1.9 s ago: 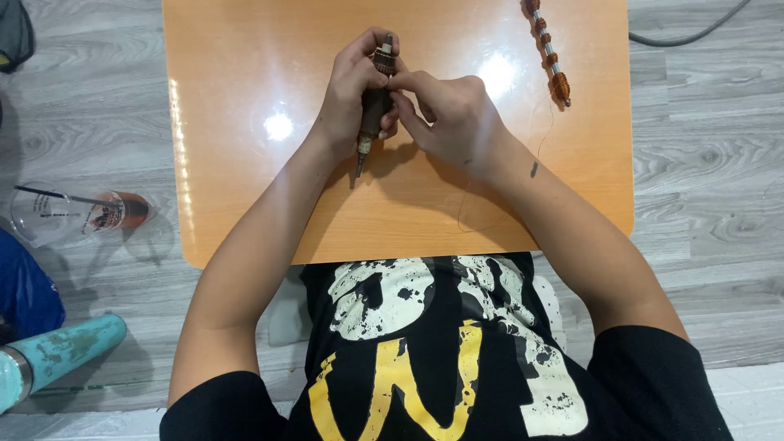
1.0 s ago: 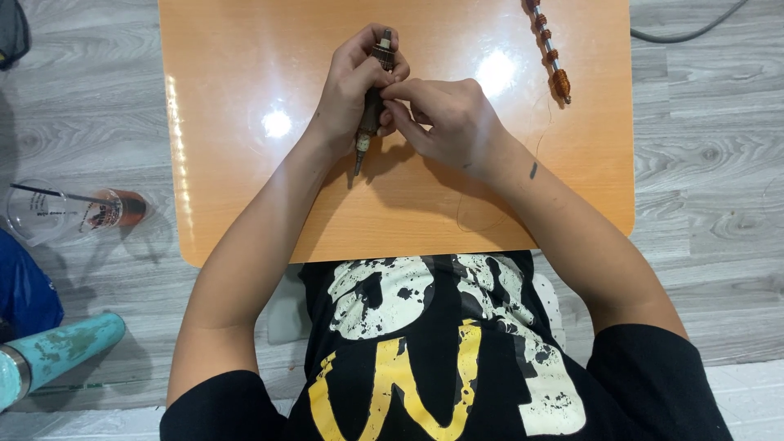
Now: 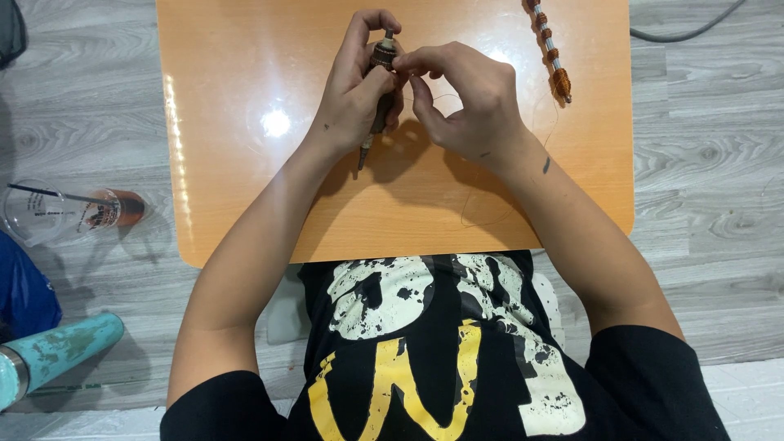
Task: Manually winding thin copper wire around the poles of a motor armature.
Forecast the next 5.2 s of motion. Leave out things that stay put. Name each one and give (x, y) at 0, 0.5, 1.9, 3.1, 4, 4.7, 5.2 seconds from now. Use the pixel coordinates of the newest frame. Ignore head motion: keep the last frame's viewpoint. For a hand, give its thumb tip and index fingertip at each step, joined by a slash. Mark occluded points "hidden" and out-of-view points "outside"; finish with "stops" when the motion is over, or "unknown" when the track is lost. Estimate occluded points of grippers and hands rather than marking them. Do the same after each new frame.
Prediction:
dark motor armature: (379, 99) (378, 99) (383, 108) (389, 105) (391, 113) (383, 92) (385, 93)
thin copper wire: (443, 97) (435, 99) (447, 103) (451, 91) (462, 100) (447, 110) (454, 190)
left hand: (388, 78)/(396, 25) (389, 72)/(392, 26) (389, 88)/(395, 32) (396, 85)/(386, 29) (397, 95)/(399, 30) (394, 87)/(377, 50) (397, 84)/(381, 49)
right hand: (416, 76)/(402, 61) (414, 82)/(400, 63) (415, 76)/(400, 62) (413, 73)/(403, 71) (426, 75)/(433, 64) (412, 83)/(415, 85) (413, 79)/(411, 76)

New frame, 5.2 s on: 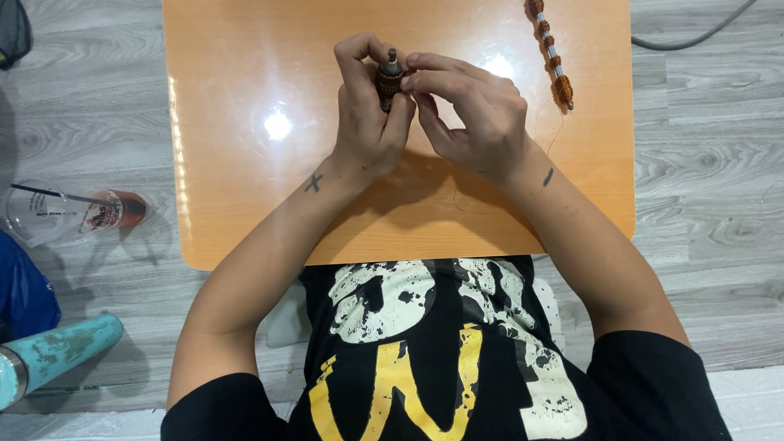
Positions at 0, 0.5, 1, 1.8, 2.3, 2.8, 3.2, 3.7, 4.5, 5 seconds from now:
dark motor armature: (388, 98) (390, 96) (392, 98) (388, 99) (391, 106) (386, 111) (388, 114) (390, 115) (392, 118) (392, 121)
thin copper wire: (456, 194) (456, 193) (459, 193) (441, 98) (416, 85) (431, 100) (437, 93) (439, 85) (427, 74) (430, 67)
left hand: (400, 90)/(386, 56) (402, 90)/(387, 52) (401, 93)/(389, 58) (398, 97)/(386, 59) (396, 85)/(379, 30) (390, 90)/(388, 46) (396, 98)/(393, 59) (396, 97)/(404, 59) (404, 98)/(409, 68) (403, 106)/(414, 70)
right hand: (416, 85)/(415, 82) (418, 85)/(415, 77) (425, 81)/(424, 67) (418, 95)/(413, 84) (416, 95)/(427, 74) (410, 97)/(423, 94) (419, 87)/(428, 86) (426, 79)/(431, 80) (427, 71)/(433, 71) (429, 69)/(440, 70)

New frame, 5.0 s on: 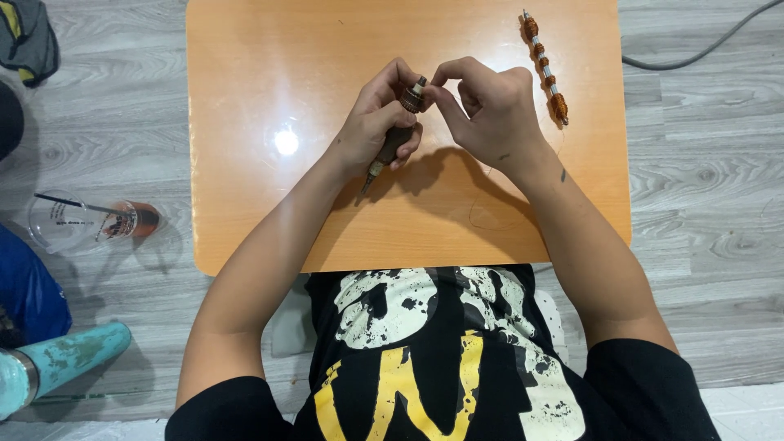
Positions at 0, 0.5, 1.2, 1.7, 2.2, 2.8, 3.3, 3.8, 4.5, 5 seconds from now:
dark motor armature: (396, 135) (402, 145) (403, 145) (405, 139) (407, 135) (410, 127) (406, 121) (399, 112) (382, 124) (372, 133)
thin copper wire: (431, 86) (449, 73) (457, 64) (462, 60) (460, 58) (466, 59) (485, 50) (461, 74) (427, 107) (418, 95)
left hand: (406, 121)/(416, 88) (414, 134)/(422, 106) (415, 130)/(422, 100) (405, 120)/(422, 89) (405, 119)/(422, 89) (428, 116)/(429, 106) (426, 118)/(429, 110) (417, 114)/(418, 98) (399, 130)/(415, 127) (380, 104)/(405, 100)
right hand: (430, 87)/(440, 88) (460, 53)/(475, 55) (480, 35)/(492, 43) (491, 28)/(497, 37) (486, 21)/(499, 29) (491, 20)/(499, 30) (524, 7)/(525, 8) (438, 106)/(409, 47) (427, 110)/(435, 105) (432, 98)/(421, 93)

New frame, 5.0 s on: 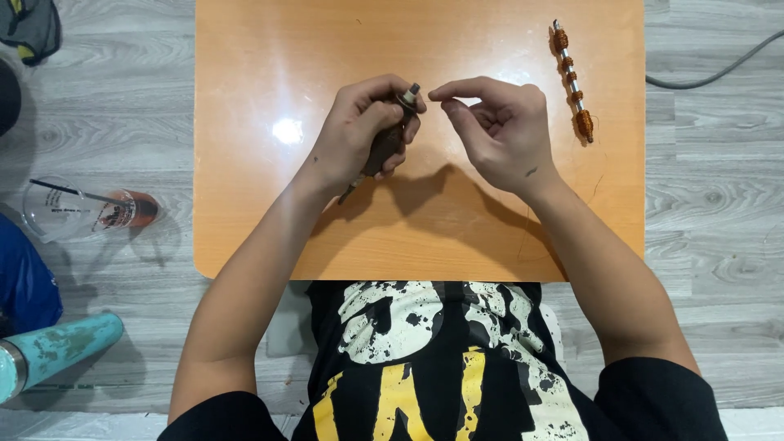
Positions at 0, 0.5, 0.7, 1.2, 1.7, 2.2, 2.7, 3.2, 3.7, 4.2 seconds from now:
dark motor armature: (383, 142) (386, 139) (386, 136) (383, 135) (385, 133) (388, 134) (387, 137) (392, 130) (395, 122) (396, 119)
thin copper wire: (434, 103) (417, 106) (413, 106) (415, 105) (404, 119) (399, 120) (401, 119) stops
left hand: (393, 112)/(420, 109) (386, 98)/(408, 92) (386, 96)/(409, 87) (383, 95)/(404, 91) (384, 88)/(408, 83) (394, 104)/(408, 88) (393, 111)/(411, 92) (393, 122)/(412, 100) (395, 122)/(412, 96) (401, 120)/(408, 89)
right hand: (448, 107)/(438, 101) (434, 116)/(421, 108) (429, 124)/(415, 112) (438, 111)/(422, 111) (421, 131)/(407, 118) (415, 137)/(404, 124) (420, 139)/(407, 124) (420, 126)/(411, 113) (424, 120)/(413, 109) (425, 120)/(413, 113)

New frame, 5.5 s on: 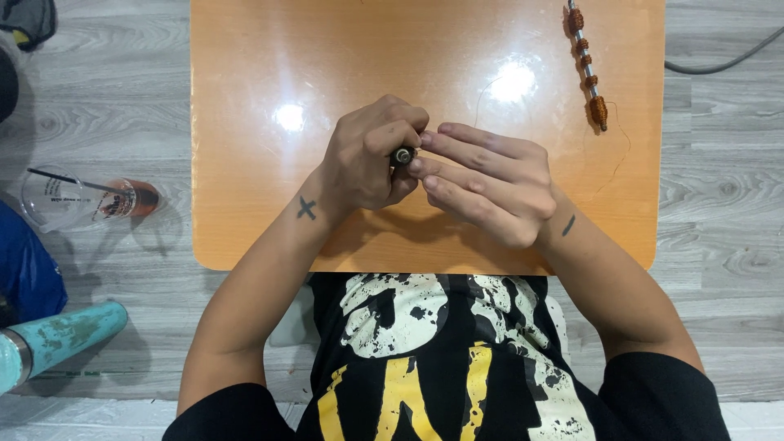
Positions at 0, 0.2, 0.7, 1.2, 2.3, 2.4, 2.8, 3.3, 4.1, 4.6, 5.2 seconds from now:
dark motor armature: (402, 157) (395, 147) (394, 128) (395, 133) (405, 148) (405, 149) (404, 150) (403, 153) (406, 154) (403, 159) (399, 160)
thin copper wire: (479, 100) (478, 98) (411, 126) (420, 121) (432, 114) (435, 107) (430, 111) (432, 108) (444, 97) (448, 90) (443, 89)
left hand: (425, 158)/(419, 138) (413, 138)/(412, 125) (398, 124)/(412, 82) (398, 129)/(421, 96) (414, 129)/(438, 113) (414, 131)/(440, 112) (413, 137)/(440, 115) (414, 139)/(440, 120) (419, 142)/(439, 130) (413, 146)/(435, 136) (420, 139)/(431, 144)
right hand: (432, 187)/(425, 179) (428, 164)/(416, 165) (421, 131)/(424, 125) (432, 122)/(435, 116) (448, 107)/(433, 103) (445, 96)/(445, 104) (439, 104)/(445, 100) (439, 101)/(443, 100) (459, 78)/(450, 83) (467, 65)/(457, 70) (459, 64)/(459, 70)

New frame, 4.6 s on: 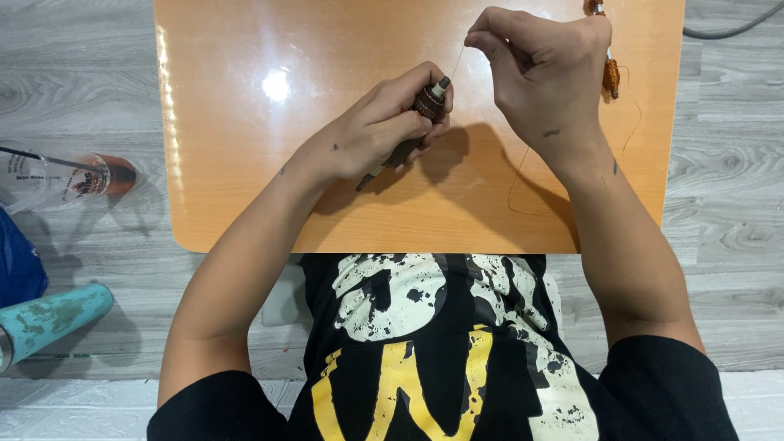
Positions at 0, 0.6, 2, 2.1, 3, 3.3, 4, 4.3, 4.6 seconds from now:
dark motor armature: (409, 137) (404, 139) (397, 136) (396, 135) (397, 126) (401, 128) (399, 131) (395, 129) (394, 123)
thin copper wire: (459, 60) (454, 59) (453, 51) (454, 50) (451, 41) (453, 32) (440, 87) (433, 85) (432, 81)
left hand: (420, 124)/(445, 112) (428, 116)/(439, 121) (407, 122)/(427, 122) (402, 122)/(425, 121) (412, 103)/(427, 111) (423, 100)/(437, 107) (429, 94)/(440, 112) (423, 93)/(446, 107) (413, 94)/(438, 102)
right hand: (481, 32)/(471, 38) (473, 30)/(473, 38) (476, 19)/(475, 30) (475, 15)/(477, 26) (474, 6)/(475, 12) (478, 2)/(478, 9) (450, 75)/(439, 67) (449, 86)/(442, 77) (445, 80)/(439, 72)

